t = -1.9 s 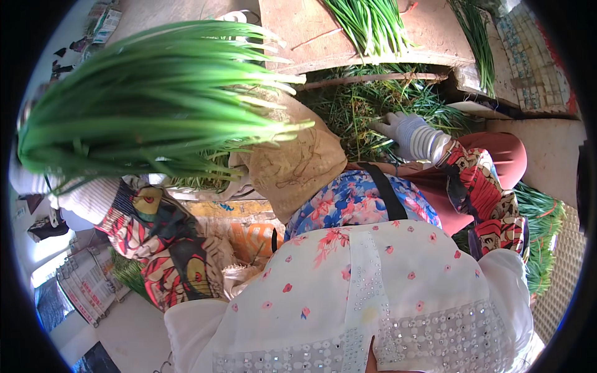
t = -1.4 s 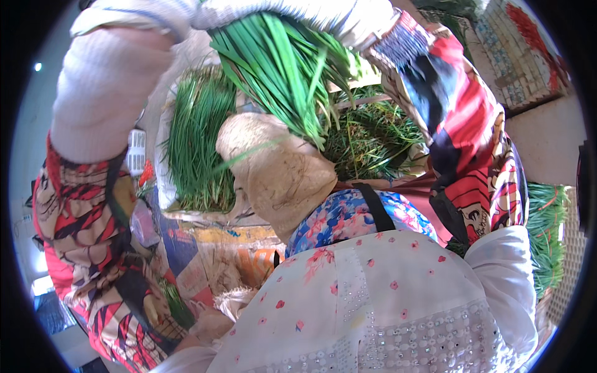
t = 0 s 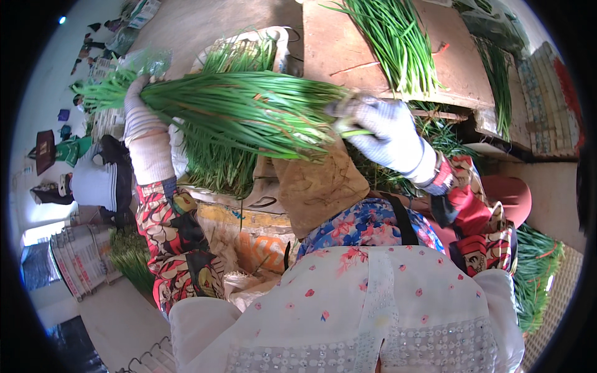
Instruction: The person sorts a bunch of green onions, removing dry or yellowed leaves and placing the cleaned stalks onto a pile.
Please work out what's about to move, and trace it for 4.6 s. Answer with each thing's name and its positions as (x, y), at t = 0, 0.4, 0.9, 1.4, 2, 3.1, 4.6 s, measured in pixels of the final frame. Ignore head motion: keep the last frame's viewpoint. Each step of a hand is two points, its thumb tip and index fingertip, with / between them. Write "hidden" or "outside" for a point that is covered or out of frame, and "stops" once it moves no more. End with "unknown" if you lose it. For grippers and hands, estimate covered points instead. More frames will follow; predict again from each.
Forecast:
bunch of green onions: (233, 110) (206, 101) (225, 102) (249, 106) (235, 112) (251, 114) (223, 103)
left hand: (143, 80)/(150, 78) (152, 66)/(157, 68) (157, 69)/(159, 71) (156, 89)/(163, 89) (162, 96)/(172, 96) (156, 110)/(167, 106) (145, 94)/(153, 91)
right hand: (342, 133)/(335, 119) (245, 108)/(241, 96) (254, 95)/(253, 95) unknown

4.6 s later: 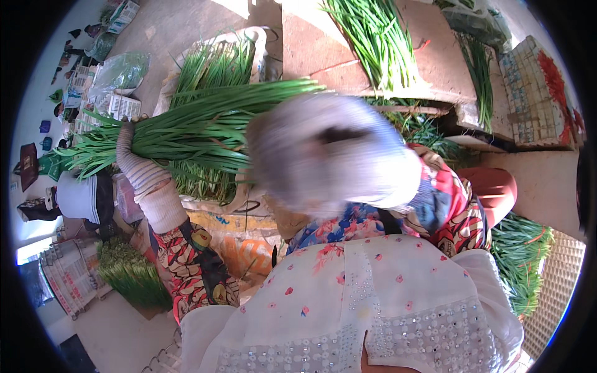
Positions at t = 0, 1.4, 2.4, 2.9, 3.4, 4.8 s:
bunch of green onions: (205, 123) (205, 132) (230, 128) (244, 126) (242, 126) (253, 117)
left hand: (127, 123)/(134, 119) (118, 123)/(123, 105) (112, 140)/(120, 125) (140, 150)/(150, 142) (144, 161)/(155, 149) (161, 160)/(173, 151)
right hand: (308, 202)/(278, 193) (301, 139)/(277, 126) (342, 159)/(344, 128) (398, 140)/(394, 130) (416, 118)/(405, 115) (404, 88)/(397, 95)

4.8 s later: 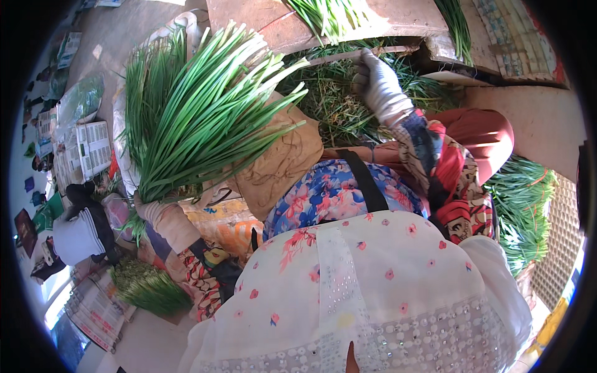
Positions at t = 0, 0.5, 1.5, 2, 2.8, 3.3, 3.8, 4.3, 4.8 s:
bunch of green onions: (207, 117) (207, 118) (209, 114) (206, 111) (203, 128) (198, 135) (201, 145) (200, 144) (205, 147)
left hand: (134, 191)/(141, 177) (135, 192)/(143, 177) (140, 190)/(149, 177) (143, 184)/(152, 172) (133, 203)/(135, 193) (116, 207)/(120, 196) (107, 223)/(116, 221) stops
right hand: (354, 53)/(348, 62) (352, 58)/(345, 66) (310, 125)/(307, 89) (280, 183)/(260, 182) (241, 91)/(242, 77) (250, 101)/(243, 89) (405, 66)/(375, 63) (280, 90)/(273, 89) (316, 85)/(313, 74)

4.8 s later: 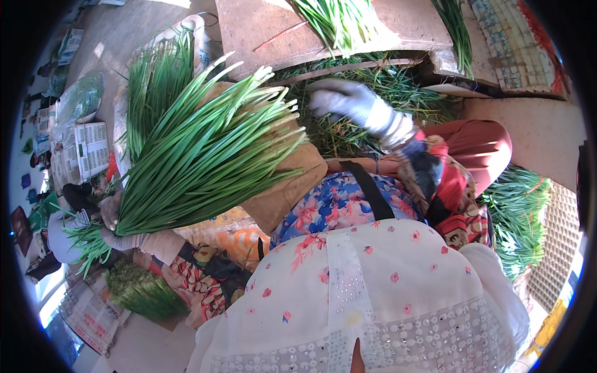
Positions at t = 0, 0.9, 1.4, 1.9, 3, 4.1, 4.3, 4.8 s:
bunch of green onions: (205, 157) (185, 171) (193, 162) (139, 185) (177, 128) (186, 129) (177, 135) (195, 129)
left hand: (106, 228)/(111, 227) (100, 245)/(108, 243) (102, 233)/(95, 220) (58, 216)/(53, 191) (75, 163)/(80, 158) (83, 161)/(85, 151) (85, 166)/(86, 155) (96, 174)/(100, 164)
right hand: (320, 100)/(317, 89) (253, 155)/(258, 142) (379, 114)/(365, 119) (206, 226)/(137, 139) (340, 78)/(326, 67) (318, 129)/(303, 106) (261, 147)/(261, 128) (345, 104)/(347, 95)

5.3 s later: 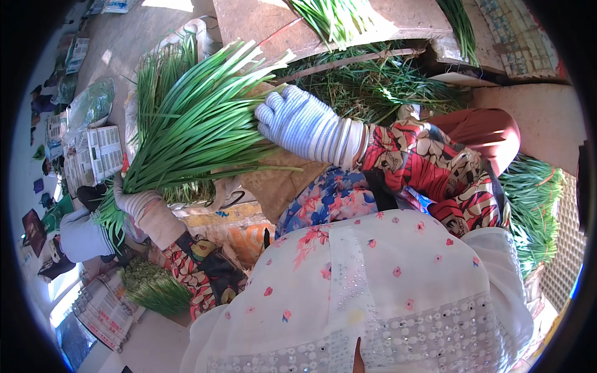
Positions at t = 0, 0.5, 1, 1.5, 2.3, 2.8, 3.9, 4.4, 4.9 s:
bunch of green onions: (198, 126) (211, 128) (202, 131) (207, 128) (210, 130) (212, 125) (206, 136) (219, 119) (223, 121)
left hand: (118, 177)/(122, 166) (134, 182)/(140, 174) (127, 194)/(132, 183) (127, 192)/(128, 185) (134, 188)/(139, 173) (135, 184)/(140, 172) (126, 193)/(130, 181) (140, 188)/(150, 177) (146, 185)/(155, 175)
right hand: (277, 129)/(275, 123) (320, 147)/(311, 141) (232, 132)/(240, 129) (327, 120)/(321, 102) (367, 84)/(354, 77) (237, 164)/(236, 157) (270, 136)/(279, 126) (324, 158)/(314, 143) (338, 75)/(332, 74)

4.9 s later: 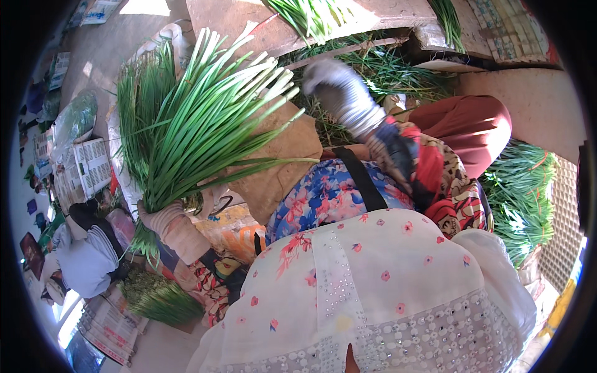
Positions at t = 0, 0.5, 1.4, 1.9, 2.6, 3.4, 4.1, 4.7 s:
bunch of green onions: (207, 126) (208, 127) (216, 124) (212, 128) (199, 143) (188, 172) (138, 227) (134, 231)
left hand: (136, 197)/(144, 186) (141, 199)/(148, 188) (144, 197)/(150, 184) (145, 200)/(152, 189) (129, 217)/(135, 213) (112, 245)/(113, 239) (112, 263)/(104, 253) (112, 251)/(94, 224)
right hand: (320, 72)/(314, 71) (293, 108)/(292, 120) (340, 104)/(319, 92) (263, 90)/(264, 75) (279, 79)/(264, 69) (424, 83)/(422, 78) (169, 216)/(162, 204) (141, 223)/(136, 218)

